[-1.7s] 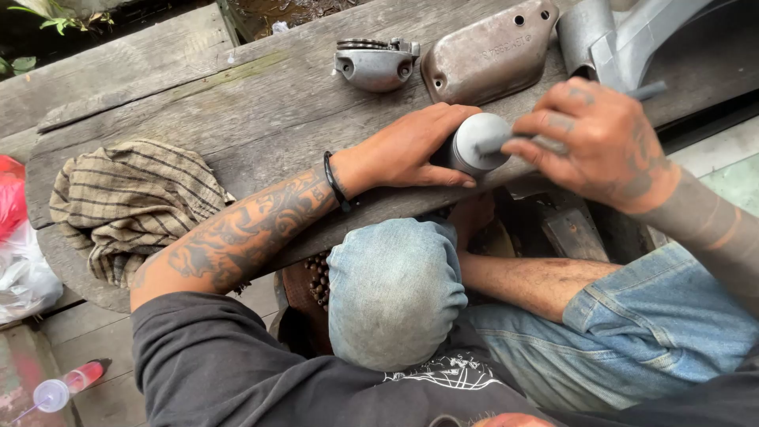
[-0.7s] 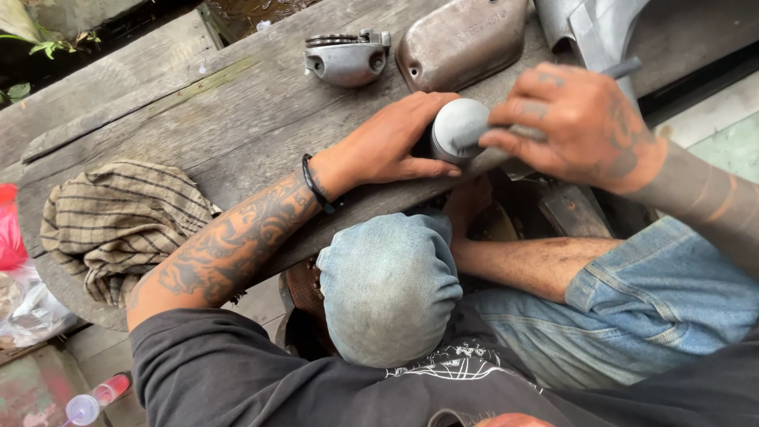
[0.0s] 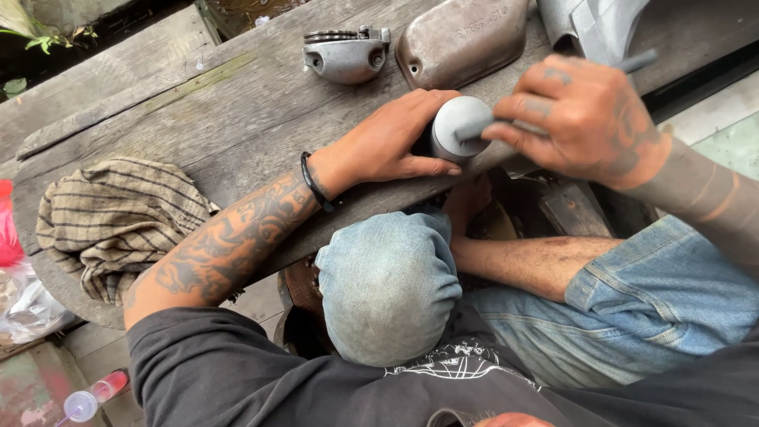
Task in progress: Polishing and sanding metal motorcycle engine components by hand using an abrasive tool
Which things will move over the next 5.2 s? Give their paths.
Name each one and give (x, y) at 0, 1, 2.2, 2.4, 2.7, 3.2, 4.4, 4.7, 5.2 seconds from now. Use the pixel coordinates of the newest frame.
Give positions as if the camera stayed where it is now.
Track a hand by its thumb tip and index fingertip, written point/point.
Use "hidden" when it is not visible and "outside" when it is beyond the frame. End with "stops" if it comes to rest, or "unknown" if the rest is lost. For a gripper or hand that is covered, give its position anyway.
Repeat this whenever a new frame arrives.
gray long-handled brush: (556, 96) (562, 94) (556, 113) (574, 96) (576, 90) (564, 100) (552, 114) (559, 107) (551, 111)
right hand: (485, 132)/(498, 111) (483, 134)/(505, 114) (479, 159)/(494, 134) (486, 147)/(508, 120) (488, 140)/(513, 115) (483, 148)/(502, 123) (476, 158)/(493, 134) (477, 146)/(498, 122) (472, 151)/(489, 129)

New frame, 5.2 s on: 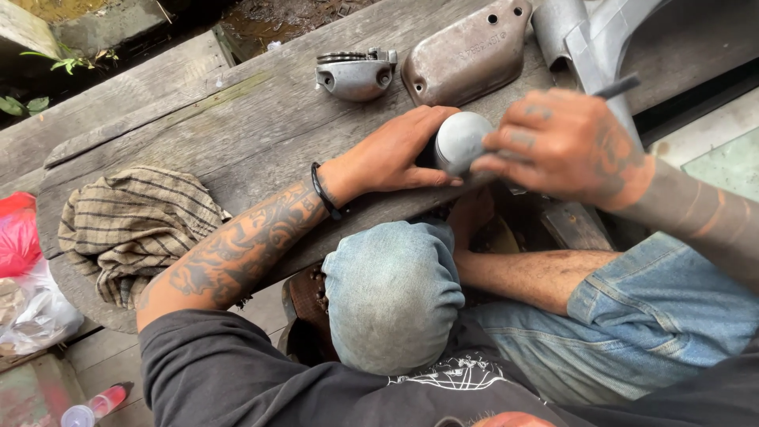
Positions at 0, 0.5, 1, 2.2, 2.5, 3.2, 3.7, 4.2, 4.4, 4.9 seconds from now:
gray long-handled brush: (548, 127) (560, 110) (554, 122) (552, 132) (555, 131) (553, 132) (561, 113) (557, 129) (565, 112) (556, 132)
right hand: (474, 164)/(490, 143) (482, 145)/(508, 127) (479, 163)/(498, 143) (478, 174)/(494, 149) (480, 170)/(498, 147) (480, 170)/(496, 146) (487, 148)/(507, 128) (483, 167)/(501, 144) (489, 147)/(510, 126) (481, 170)/(501, 147)

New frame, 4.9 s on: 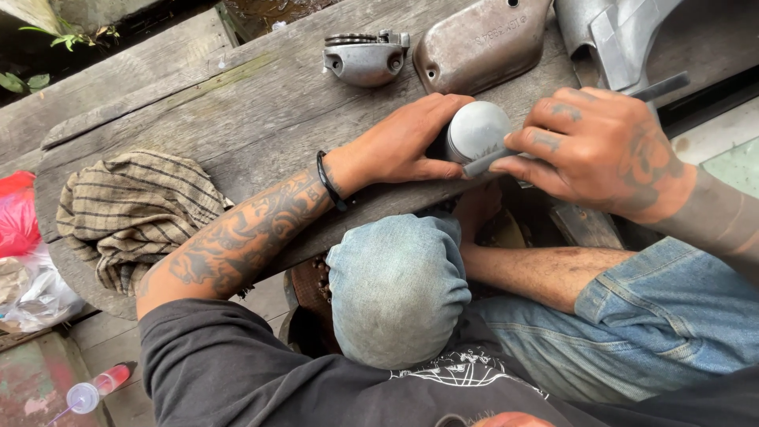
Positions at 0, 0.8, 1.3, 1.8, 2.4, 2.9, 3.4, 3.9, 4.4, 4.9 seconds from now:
gray long-handled brush: (576, 126) (575, 123) (581, 113) (579, 121) (584, 111) (583, 116) (581, 118) (582, 118) stops
right hand: (494, 164)/(516, 141) (496, 161)/(515, 137) (503, 151)/(526, 127) (498, 158)/(521, 136) (505, 148)/(527, 124) stops

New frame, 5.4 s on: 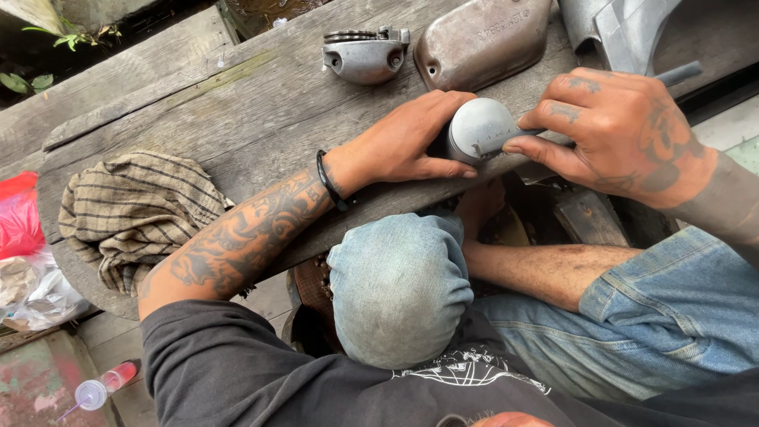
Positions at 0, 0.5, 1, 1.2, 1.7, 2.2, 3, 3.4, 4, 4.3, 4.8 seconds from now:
gray long-handled brush: (589, 108) (592, 104) (590, 112) (589, 111) (589, 113) (590, 106) (593, 103) (596, 100) (591, 121) (596, 122) (607, 107)
right hand: (509, 145)/(531, 123) (513, 141)/(536, 119) (507, 148)/(532, 126) (507, 148)/(530, 124) (506, 147)/(529, 125) (509, 143)/(532, 121) (513, 140)/(535, 116) (514, 136)/(537, 114) (507, 160)/(538, 141) (508, 160)/(541, 141) (518, 137)/(548, 123)

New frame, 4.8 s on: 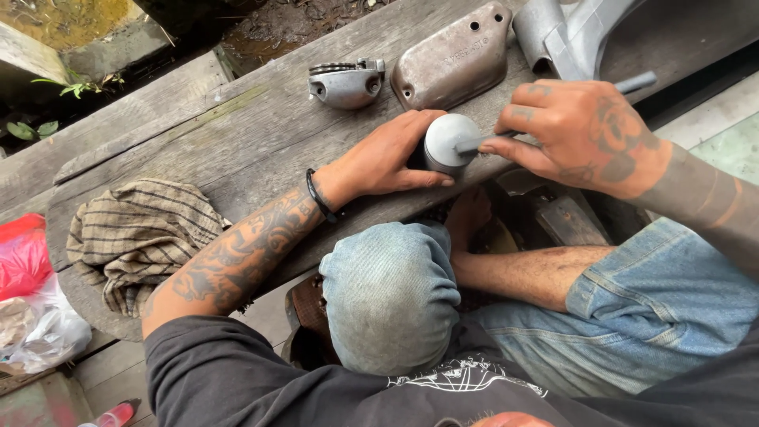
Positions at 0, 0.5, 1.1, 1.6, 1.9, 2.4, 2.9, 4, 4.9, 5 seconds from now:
gray long-handled brush: (556, 114) (553, 127) (563, 114) (563, 109) (563, 117) (546, 99) (518, 115) (562, 102) (557, 118) (557, 110)
right hand: (483, 145)/(509, 132) (481, 160)/(508, 146) (490, 145)/(516, 130) (489, 139)/(519, 126) (489, 149)/(515, 135) (471, 122)/(502, 111) (448, 142)/(476, 131) (493, 141)/(511, 125) (491, 160)/(508, 142) (489, 149)/(505, 134)

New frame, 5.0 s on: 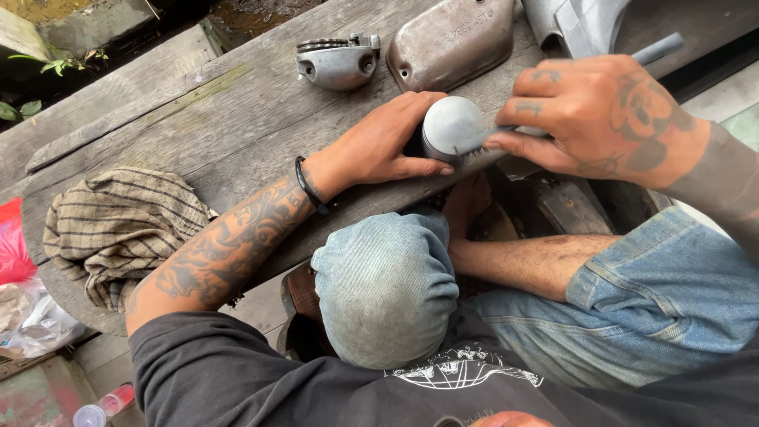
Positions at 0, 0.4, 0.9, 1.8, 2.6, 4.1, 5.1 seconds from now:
gray long-handled brush: (568, 95) (554, 103) (568, 88) (558, 94) (558, 85) (558, 116) (591, 82)
right hand: (491, 137)/(510, 121) (477, 144)/(501, 127) (484, 122)/(513, 108) (480, 138)/(510, 122) (472, 120)/(507, 111) (481, 152)/(498, 132) (493, 115)/(537, 108)

